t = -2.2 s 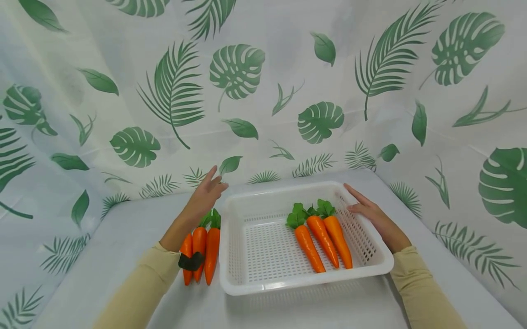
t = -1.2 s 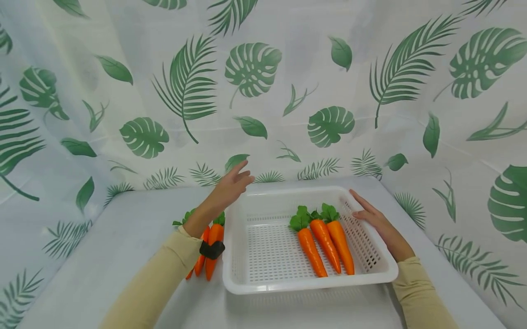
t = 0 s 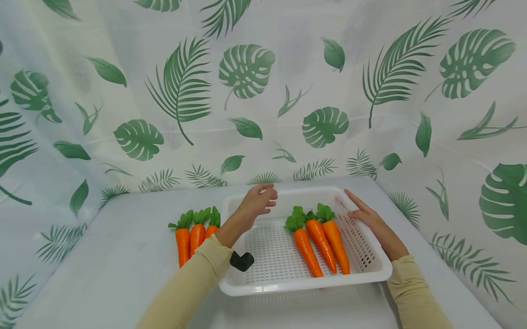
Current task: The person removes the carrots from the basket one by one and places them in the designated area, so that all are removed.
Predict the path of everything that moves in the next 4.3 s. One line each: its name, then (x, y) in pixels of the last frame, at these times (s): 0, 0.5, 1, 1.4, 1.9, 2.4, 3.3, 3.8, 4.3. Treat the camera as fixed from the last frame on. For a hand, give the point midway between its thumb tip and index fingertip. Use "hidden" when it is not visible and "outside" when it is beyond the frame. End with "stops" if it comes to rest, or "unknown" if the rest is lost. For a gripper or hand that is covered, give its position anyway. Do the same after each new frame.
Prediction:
left hand: (283, 187) (295, 207) (307, 219) (312, 221) (319, 224) (319, 223) (317, 227) stops

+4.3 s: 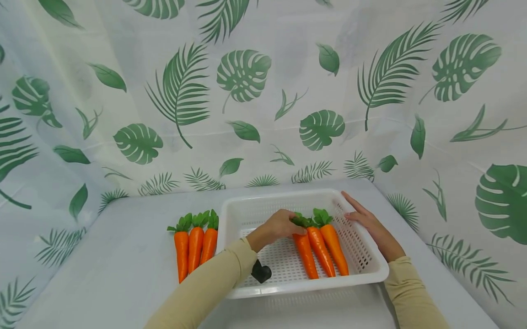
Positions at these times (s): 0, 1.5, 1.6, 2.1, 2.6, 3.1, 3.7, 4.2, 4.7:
orange toy carrot with green leaves: (303, 247) (288, 231) (285, 230) (268, 221) (252, 213) (229, 211) (207, 222) (184, 235) (166, 249)
left hand: (314, 231) (296, 211) (293, 209) (277, 199) (260, 192) (241, 190) (221, 199) (200, 213) (183, 224)

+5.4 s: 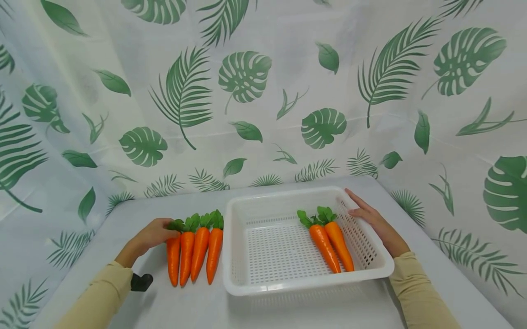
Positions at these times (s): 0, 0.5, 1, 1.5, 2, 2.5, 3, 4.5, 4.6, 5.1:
left hand: (189, 233) (190, 226) (194, 218) (190, 206) (191, 191) (214, 176) (238, 169) (285, 180) (286, 181) (295, 186)

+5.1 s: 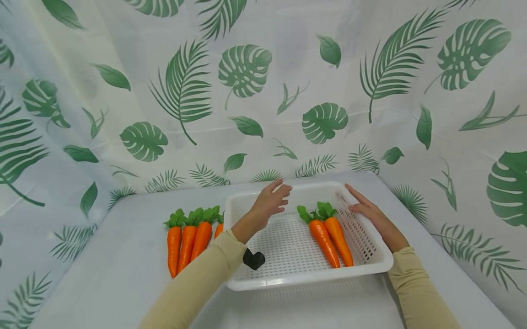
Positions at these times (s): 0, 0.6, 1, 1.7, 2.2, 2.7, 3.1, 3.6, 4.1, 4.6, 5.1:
left hand: (295, 182) (309, 197) (316, 207) (325, 208) (332, 215) (335, 219) (335, 221) (334, 221) (335, 220) (336, 217) (334, 214)

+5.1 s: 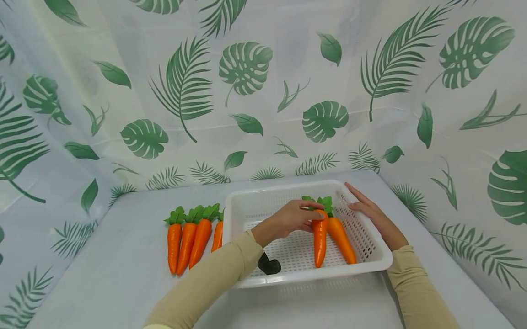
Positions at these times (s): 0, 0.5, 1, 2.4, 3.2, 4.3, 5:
orange toy carrot with green leaves: (319, 231) (305, 218) (288, 211) (227, 203) (194, 212) (156, 231) (154, 243)
left hand: (334, 212) (318, 199) (300, 191) (240, 184) (205, 193) (169, 210) (163, 224)

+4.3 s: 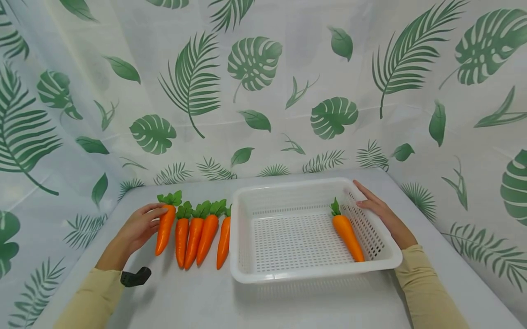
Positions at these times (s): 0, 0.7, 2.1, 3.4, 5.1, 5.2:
orange toy carrot with green leaves: (165, 226) (161, 238) (172, 240) (168, 235) stops
left hand: (177, 206) (171, 219) (179, 222) (163, 213) (241, 153) (250, 153)

